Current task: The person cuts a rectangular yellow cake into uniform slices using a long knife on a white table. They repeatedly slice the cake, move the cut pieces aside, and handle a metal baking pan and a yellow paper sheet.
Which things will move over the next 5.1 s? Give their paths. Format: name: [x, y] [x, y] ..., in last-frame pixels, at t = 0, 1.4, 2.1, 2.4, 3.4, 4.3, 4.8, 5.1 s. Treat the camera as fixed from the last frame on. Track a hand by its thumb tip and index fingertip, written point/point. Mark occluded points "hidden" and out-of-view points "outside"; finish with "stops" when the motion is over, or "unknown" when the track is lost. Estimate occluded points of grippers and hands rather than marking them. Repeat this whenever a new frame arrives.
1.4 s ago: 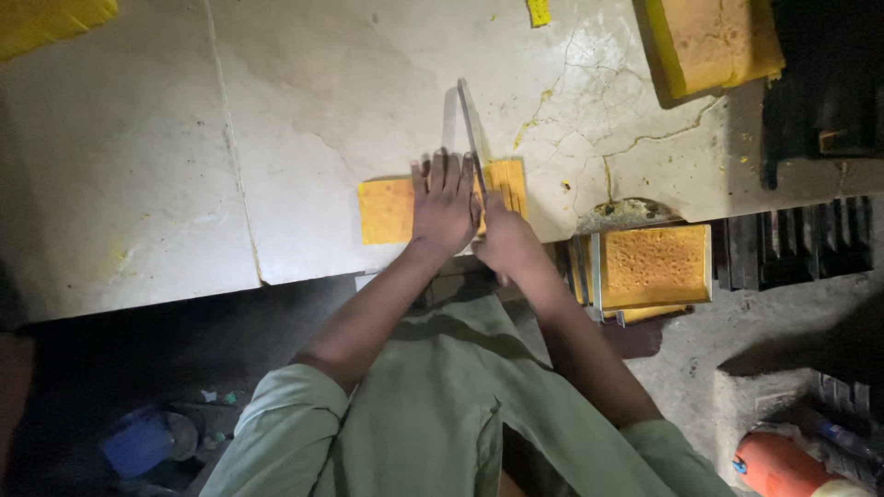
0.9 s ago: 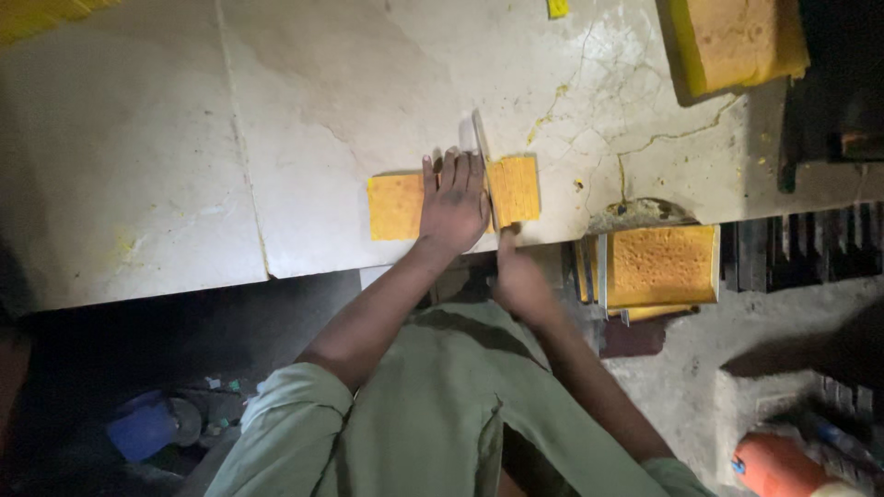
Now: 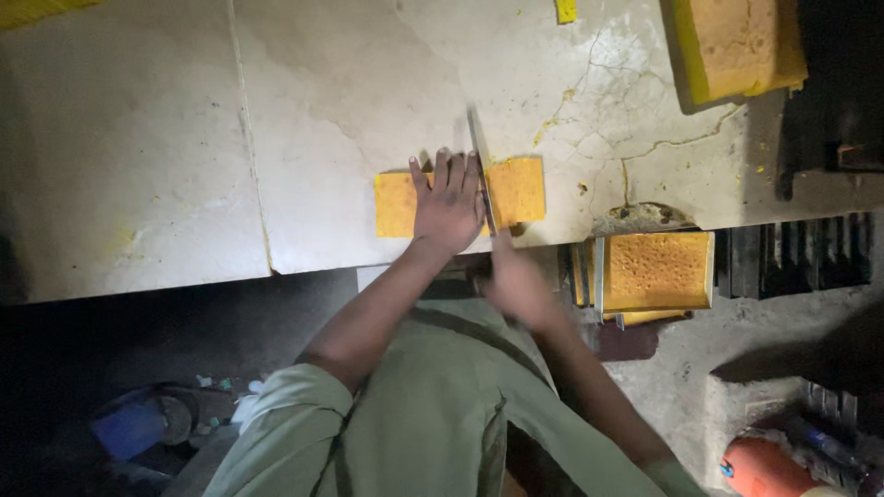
long knife: [490, 207] [489, 257] [484, 261] [464, 175] [468, 262] [447, 196] [448, 254] [429, 184]
left hand: [478, 197]/[466, 155] [463, 196]/[452, 152] [456, 195]/[444, 153] [453, 192]/[441, 148] [442, 197]/[429, 155] [430, 193]/[419, 153] [424, 200]/[411, 156] [422, 196]/[411, 153]
right hand: [482, 284]/[501, 235] [489, 314]/[495, 279] [477, 311]/[492, 288] [452, 251]/[469, 212] [466, 301]/[472, 291] [443, 269]/[467, 219] [449, 320]/[467, 299] [419, 254]/[436, 211]

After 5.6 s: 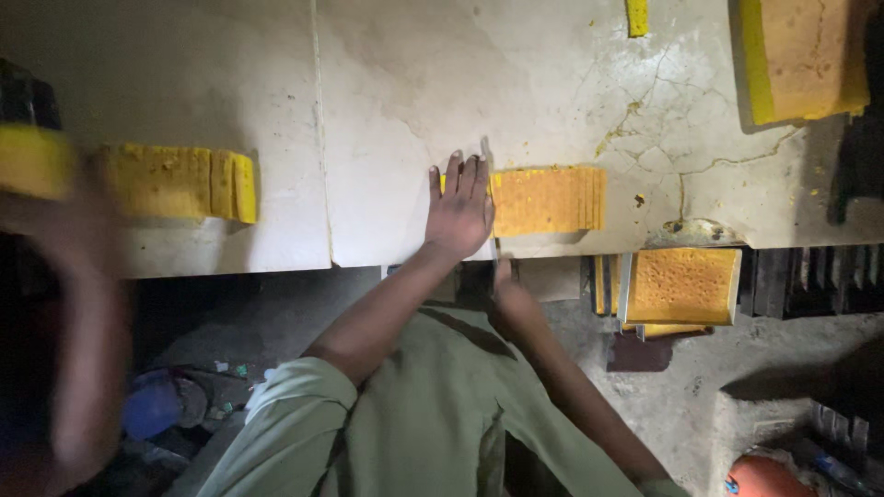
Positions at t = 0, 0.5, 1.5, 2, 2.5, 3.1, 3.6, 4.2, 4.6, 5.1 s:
long knife: [496, 237] [501, 265] [481, 183] [478, 230] [484, 269] [469, 248] [468, 171] [460, 246] [448, 211] [610, 221]
thin cake crust slice: hidden hidden hidden hidden hidden hidden hidden hidden [439, 179] [342, 131]
left hand: [487, 203]/[480, 160] [481, 206]/[475, 161] [469, 197]/[462, 152] [467, 202]/[458, 156] [463, 200]/[456, 156] [454, 201]/[450, 155] [444, 197]/[435, 157] [442, 202]/[439, 160] [431, 195]/[421, 154] [395, 143]/[354, 104]
right hand: [500, 295]/[515, 253] [499, 338]/[510, 301] [469, 259]/[487, 220] [468, 298]/[489, 269] [473, 347]/[493, 303] [453, 329]/[475, 287] [456, 255]/[480, 226] [450, 299]/[473, 291] [442, 284]/[459, 251] [569, 290]/[586, 284]

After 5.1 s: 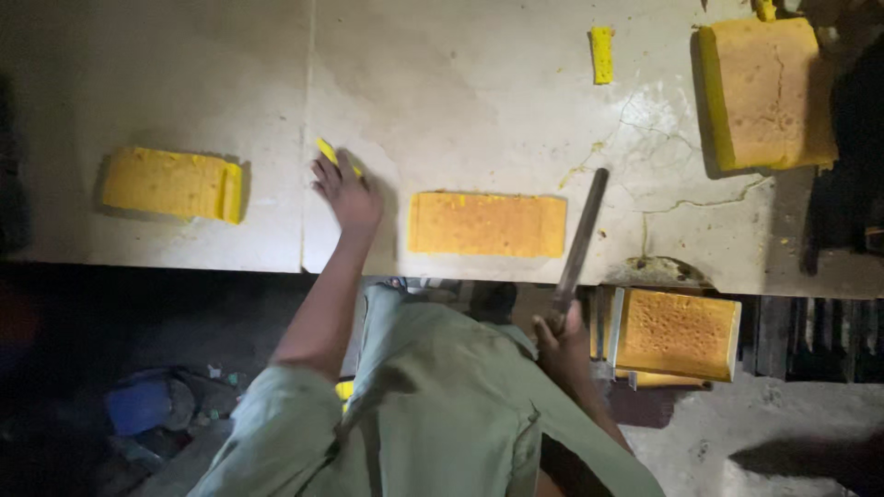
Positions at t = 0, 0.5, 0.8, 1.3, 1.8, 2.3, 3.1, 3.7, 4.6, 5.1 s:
long knife: [576, 255] [555, 180] [443, 115] [254, 39] [708, 80] [692, 301] [798, 139] [600, 232] [554, 222] [538, 278]
rectangular yellow cake: [488, 224] [479, 229] [365, 146] [138, 82] stops
rectangular yellow cake: [740, 97] [740, 97] [740, 97] [740, 97] [740, 97] [740, 97] [740, 112] [499, 215] [474, 236] [474, 236]
thin cake crust slice: [336, 156] [631, 113] [631, 113] [631, 113] [631, 113] [631, 113] [631, 113] hidden hidden hidden
left hand: [377, 169]/[342, 133] [437, 261]/[430, 222] [330, 183]/[308, 144] [329, 194]/[317, 161] [335, 193]/[305, 170] [628, 267]/[632, 222] [738, 73]/[749, 30] [511, 248]/[497, 188] [545, 245]/[541, 203] [542, 250]/[539, 206]
right hand: [533, 319]/[551, 315] [547, 232]/[558, 231] [445, 170]/[449, 157] [305, 89]/[302, 67] [697, 139]/[700, 141] [680, 347]/[688, 348] [743, 195]/[752, 199] [600, 287]/[596, 288] [550, 282]/[561, 265] [534, 326]/[542, 312]

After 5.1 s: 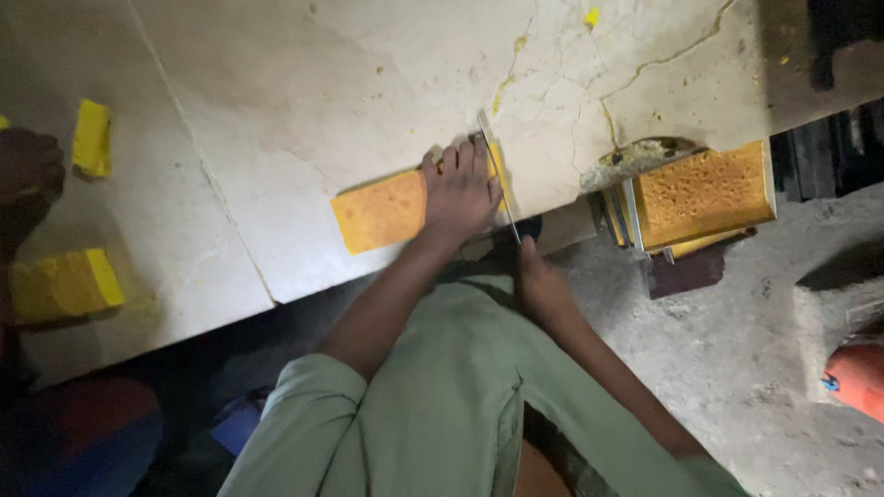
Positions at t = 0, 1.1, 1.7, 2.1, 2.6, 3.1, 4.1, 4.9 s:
long knife: [508, 210] [491, 150] [480, 146] [499, 209] [508, 236] [475, 175] [476, 193] [449, 158]
left hand: [496, 183]/[475, 136] [484, 174]/[467, 142] [476, 171]/[455, 129] [480, 178]/[459, 141] [473, 180]/[452, 137] [466, 176]/[444, 136] [457, 181]/[435, 144] [446, 184]/[421, 143]
right hand: [520, 261]/[525, 242] [504, 226]/[508, 194] [506, 223]/[506, 193] [513, 265]/[513, 236] [514, 321]/[522, 262] [494, 271]/[510, 217] [493, 269]/[501, 217] [465, 238]/[470, 182]

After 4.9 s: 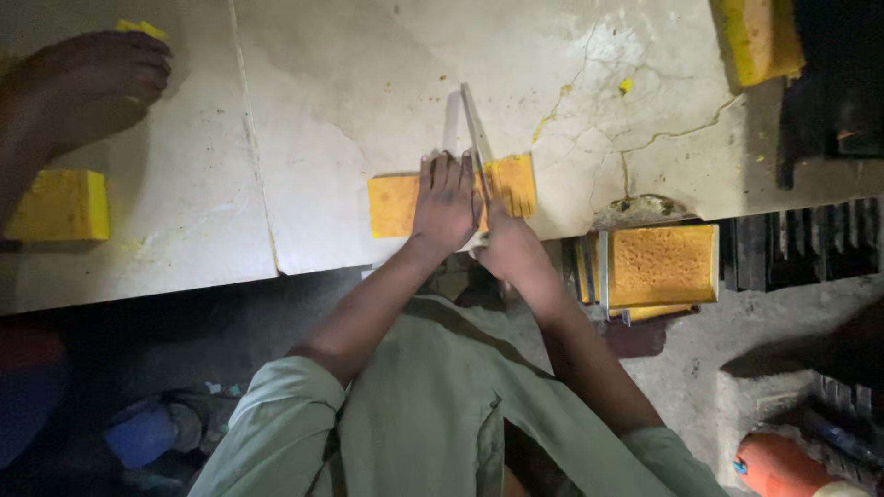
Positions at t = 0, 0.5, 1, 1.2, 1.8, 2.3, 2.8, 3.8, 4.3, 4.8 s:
long knife: [482, 175] [485, 218] [491, 261] [477, 196] [473, 212] [475, 250] [466, 240] [449, 186] [452, 232] [453, 255]
left hand: [479, 196]/[466, 153] [474, 198]/[462, 157] [467, 197]/[456, 155] [467, 195]/[455, 155] [459, 197]/[447, 155] [456, 199]/[442, 155] [449, 200]/[436, 156] [441, 197]/[426, 153] [436, 199]/[422, 158] [425, 197]/[414, 161]
right hand: [479, 252]/[496, 201] [479, 264]/[495, 254] [491, 331]/[504, 286] [474, 274]/[491, 233] [474, 281]/[493, 236] [478, 311]/[484, 278] [465, 304]/[471, 263] [439, 231]/[458, 215] [450, 299]/[467, 263] [455, 336]/[467, 281]

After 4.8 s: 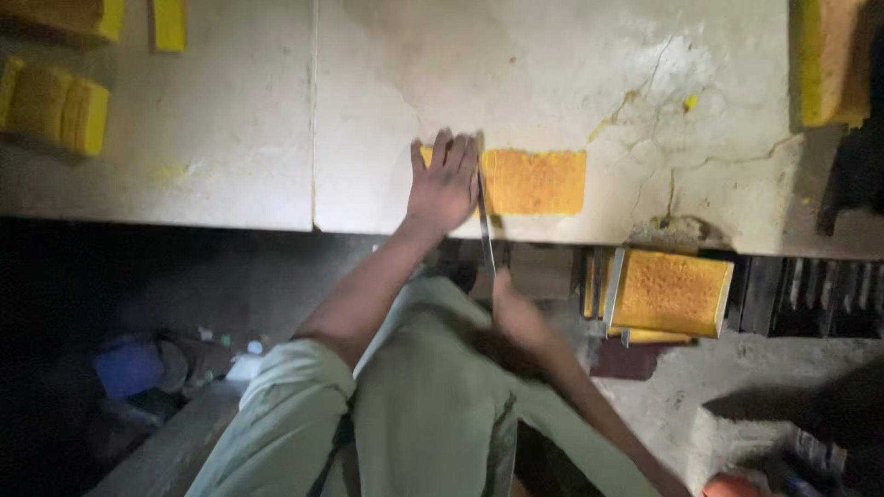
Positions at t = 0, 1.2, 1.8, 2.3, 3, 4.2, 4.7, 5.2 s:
long knife: [488, 242] [474, 177] [464, 161] [465, 168] [460, 158] [447, 214] [437, 171] [434, 228]
left hand: [474, 179]/[470, 140] [466, 178]/[461, 135] [458, 178]/[454, 134] [455, 179]/[453, 130] [447, 178]/[444, 129] [437, 177]/[432, 131] [426, 172]/[421, 130] [425, 180]/[423, 138]
right hand: [476, 322]/[496, 271] [453, 261]/[480, 217] [448, 240]/[476, 197] [448, 242]/[477, 196] [443, 232]/[467, 192] [438, 279]/[466, 244] [425, 246]/[451, 203] [418, 296]/[438, 268]

